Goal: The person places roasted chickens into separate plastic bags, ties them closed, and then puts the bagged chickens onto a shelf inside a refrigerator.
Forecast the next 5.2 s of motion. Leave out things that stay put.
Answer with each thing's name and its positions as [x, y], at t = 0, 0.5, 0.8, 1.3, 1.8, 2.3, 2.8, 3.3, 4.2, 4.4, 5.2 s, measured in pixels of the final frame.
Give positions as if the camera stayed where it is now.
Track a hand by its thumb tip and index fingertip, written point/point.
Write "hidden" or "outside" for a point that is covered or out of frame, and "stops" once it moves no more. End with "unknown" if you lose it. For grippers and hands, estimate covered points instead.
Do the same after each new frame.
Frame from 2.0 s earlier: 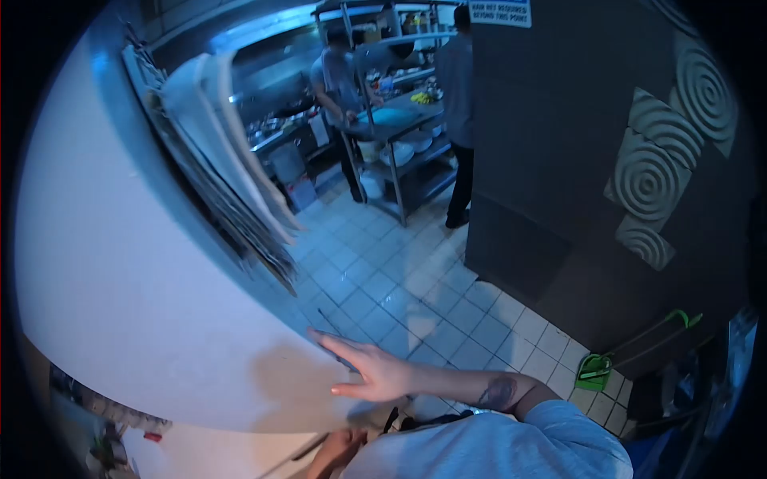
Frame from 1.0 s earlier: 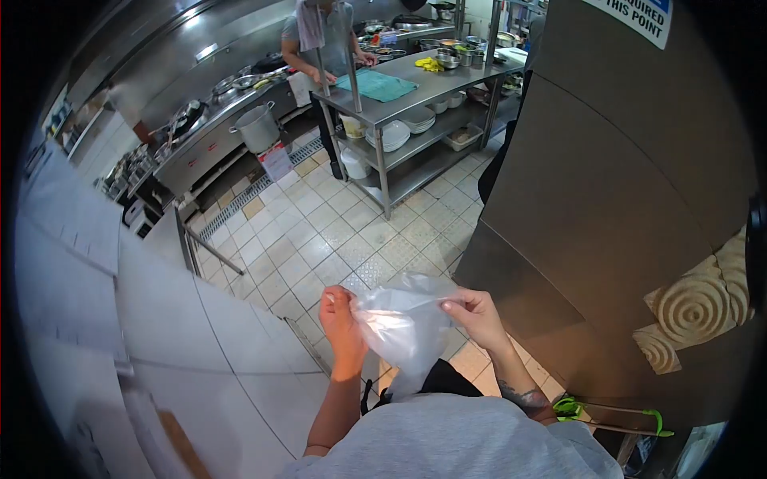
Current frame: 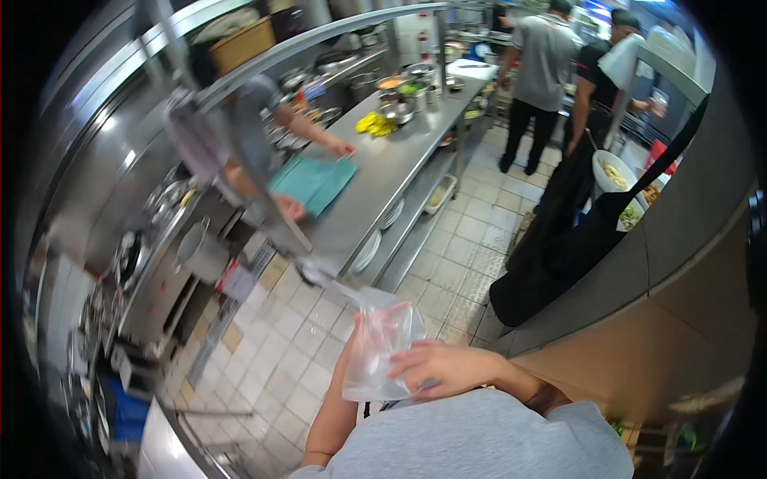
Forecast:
clear plastic bag: [379, 353] [448, 199] [470, 157] [472, 110] [491, 93] [504, 78] [503, 68] [512, 63] [534, 78] [540, 79] [596, 86]
clear plastic bag: [383, 338] [464, 187] [480, 154] [483, 109] [502, 93] [513, 80] [512, 70] [519, 64] [536, 79] [542, 80] [598, 87]
left hand: [382, 312]/[397, 302] [470, 186]/[477, 182] [482, 160]/[483, 160] [478, 108]/[478, 110] [499, 94]/[498, 96] [506, 80]/[506, 82] [508, 70]/[508, 72] [515, 67]/[513, 68] [535, 77]/[534, 77] [541, 78]/[540, 79] [595, 84]/[594, 85]
right hand: [423, 398]/[422, 389] [442, 241]/[441, 237] [494, 136]/[492, 131] [498, 102]/[500, 106] [514, 88]/[515, 91] [517, 72]/[520, 75] [517, 64]/[518, 66] [521, 57]/[525, 59] [529, 39]/[531, 32] [536, 41]/[538, 37] [611, 76]/[612, 77]

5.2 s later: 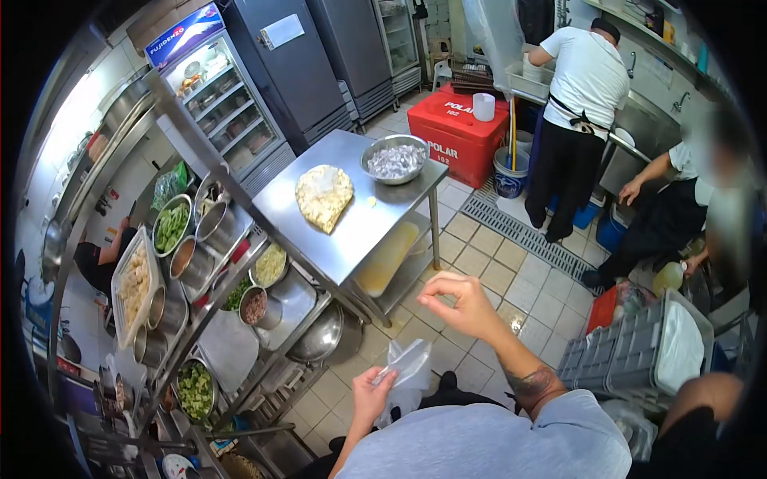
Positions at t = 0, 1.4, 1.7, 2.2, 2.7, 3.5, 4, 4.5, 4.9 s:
clear plastic bag: [405, 374] [458, 109] [449, 104] [400, 96] [381, 69] [378, 60] [409, 46] [433, 41] [460, 20]
clear plastic bag: [410, 363] [463, 104] [452, 98] [402, 88] [384, 63] [382, 56] [412, 42] [437, 39] [455, 41]
left hand: [395, 374]/[394, 376] [453, 109]/[455, 109] [446, 104]/[446, 104] [389, 88]/[390, 90] [380, 63]/[381, 63] [380, 55]/[380, 56] [409, 41]/[410, 41] [435, 37]/[435, 38] [462, 17]/[461, 18]
right hand: [426, 298]/[428, 297] [467, 91]/[473, 95] [481, 156]/[483, 158] [431, 114]/[433, 115] [437, 106]/[437, 105] [430, 79]/[433, 79] [416, 44]/[416, 45] [439, 39]/[439, 40] [454, 41]/[454, 42]

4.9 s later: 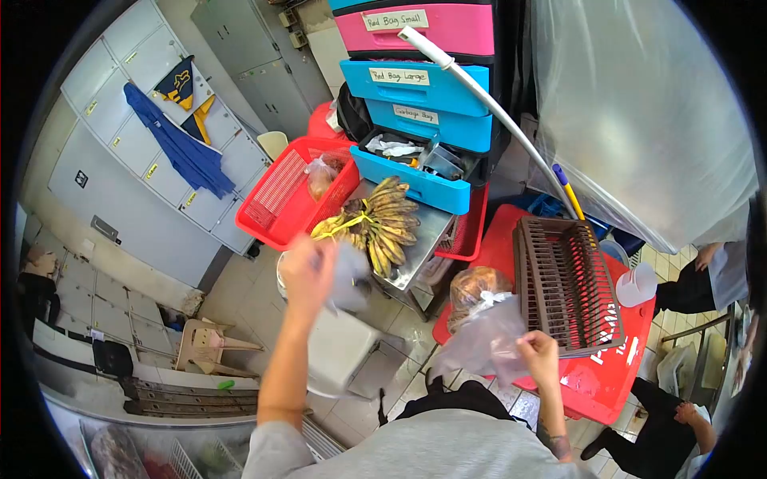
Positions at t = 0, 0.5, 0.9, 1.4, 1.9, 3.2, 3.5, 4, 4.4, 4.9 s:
clear plastic bag: [340, 275] [364, 142] [296, 146] [332, 183] stops
clear plastic bag: [484, 341] [542, 330] [531, 312] [495, 270] [497, 263] [459, 279] [460, 287] [456, 299] [481, 300] [464, 262]
brown plastic dish rack: [568, 285] [568, 285] [568, 285] [568, 285] [568, 285] [568, 292] [573, 298] [556, 266] stops
left hand: [334, 249]/[329, 254] [391, 141]/[381, 147] [310, 134]/[304, 142] [382, 192]/[383, 191] [462, 243]/[461, 245] [438, 292]/[431, 284] [437, 298]/[431, 290] [434, 305]/[430, 297] [459, 298]/[469, 292] [416, 274]/[433, 282]
right hand: [518, 344]/[519, 345] [554, 338]/[555, 344] [543, 318]/[545, 325] [483, 257]/[485, 265] [475, 269]/[480, 277] [557, 336]/[563, 326] [572, 356]/[576, 343] [588, 316]/[590, 302] [587, 308]/[595, 289] [496, 332]/[503, 326]

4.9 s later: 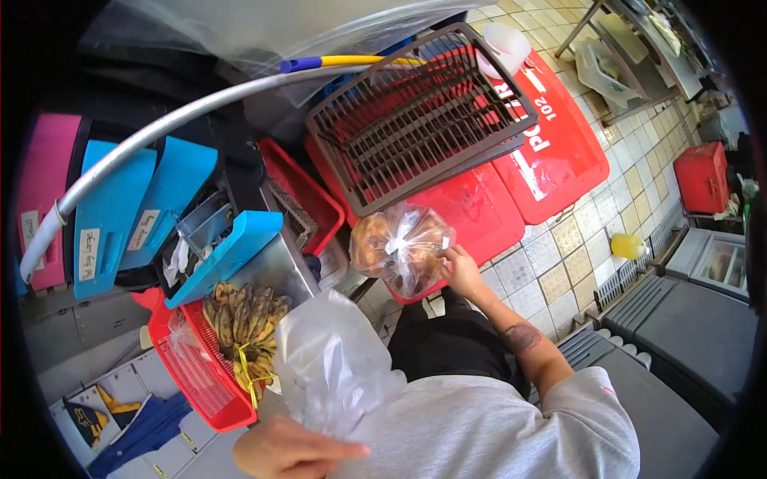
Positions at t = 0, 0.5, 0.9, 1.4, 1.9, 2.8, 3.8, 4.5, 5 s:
clear plastic bag: [336, 363] [329, 419] [334, 414] [326, 271] [384, 239] [379, 275] [338, 298] [338, 300] [341, 294]
plastic bag of roasted chickens: [401, 248] [395, 248] [399, 249] [402, 246] [425, 241] [415, 238] [448, 234] [446, 237] [438, 229]
left hand: [328, 464]/[347, 450] outside outside [295, 301]/[297, 273] [440, 258]/[434, 251] [430, 245]/[426, 252] [387, 281]/[369, 290] [393, 296]/[373, 308] [337, 244]/[320, 256]
right hand: [443, 266]/[442, 253] [429, 243]/[431, 236] [451, 251]/[453, 242] [433, 254]/[439, 253] [445, 257]/[446, 255] [439, 239]/[447, 231] [513, 224]/[514, 219] [459, 196]/[455, 194] [487, 188]/[485, 184]

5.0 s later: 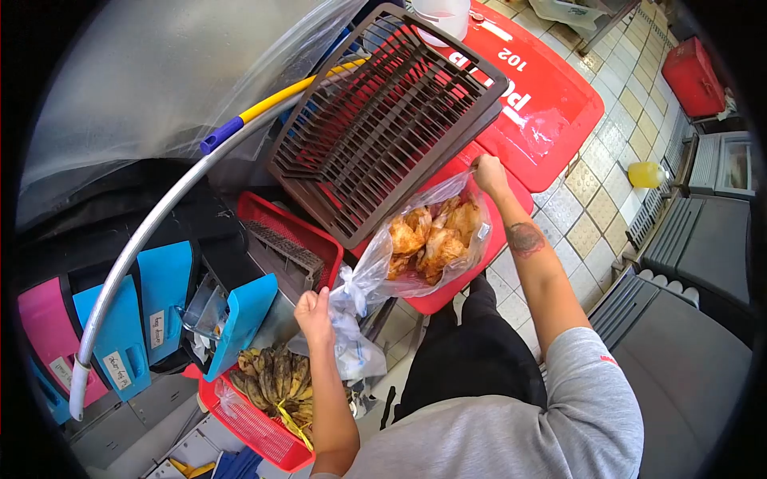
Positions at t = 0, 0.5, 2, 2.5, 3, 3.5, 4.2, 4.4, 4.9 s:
clear plastic bag: [348, 341] [329, 346] [361, 359] [371, 366] [366, 362] [347, 363] [354, 293] [348, 286] [400, 174]
plastic bag of roasted chickens: [431, 239] [427, 260] stops
roasted chicken: [441, 249] [441, 249] [441, 249] [446, 249] [438, 256] [443, 240] [438, 312] [431, 277] [444, 219]
left hand: [329, 292]/[315, 310] [352, 333]/[327, 307] [321, 406]/[316, 398] [327, 413]/[329, 403] [325, 406]/[326, 402] [317, 391]/[300, 393] [351, 266]/[328, 310] [370, 283]/[348, 299] [476, 354]/[462, 345]
right hand: [476, 171]/[472, 167] [409, 306]/[402, 279] [418, 280]/[413, 262] [424, 267]/[421, 251] [448, 269]/[438, 251] [440, 245]/[436, 239] [450, 325]/[421, 303] [439, 295]/[424, 265] [495, 219]/[445, 231]

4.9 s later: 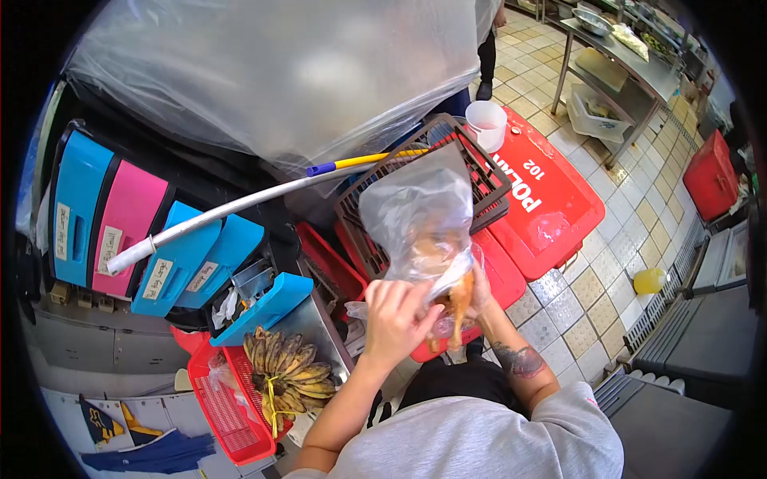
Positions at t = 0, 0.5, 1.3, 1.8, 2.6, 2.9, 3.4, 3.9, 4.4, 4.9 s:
clear plastic bag: [221, 386] [221, 386] [221, 386] [221, 386] [221, 386] [221, 386] [242, 412] [230, 408] [211, 420] [198, 446]
clear plastic bag: [419, 216] [465, 241] [534, 270] [521, 255] [511, 276] [506, 280] stops
plastic bag of roasted chickens: [446, 317] [446, 317] [446, 317] [439, 287] [436, 293] stops
roasted chicken: [441, 257] [467, 269] [539, 271] [524, 246] [516, 271] [510, 279] stops
left hand: [435, 306]/[427, 289] [443, 289]/[445, 271] [491, 296]/[495, 295] [469, 323]/[471, 322] [306, 398]/[306, 395] [236, 432]/[241, 433] [246, 389]/[248, 396] [231, 403]/[233, 404] [220, 436]/[227, 424] [226, 467]/[226, 467]
right hand: [468, 256]/[438, 258] [486, 253]/[466, 258] [541, 257]/[552, 259] [516, 251]/[529, 231] [503, 298]/[506, 287] [495, 332]/[495, 316] [498, 373]/[505, 360] [483, 368]/[489, 357] [312, 399]/[315, 393] [239, 442]/[237, 433]

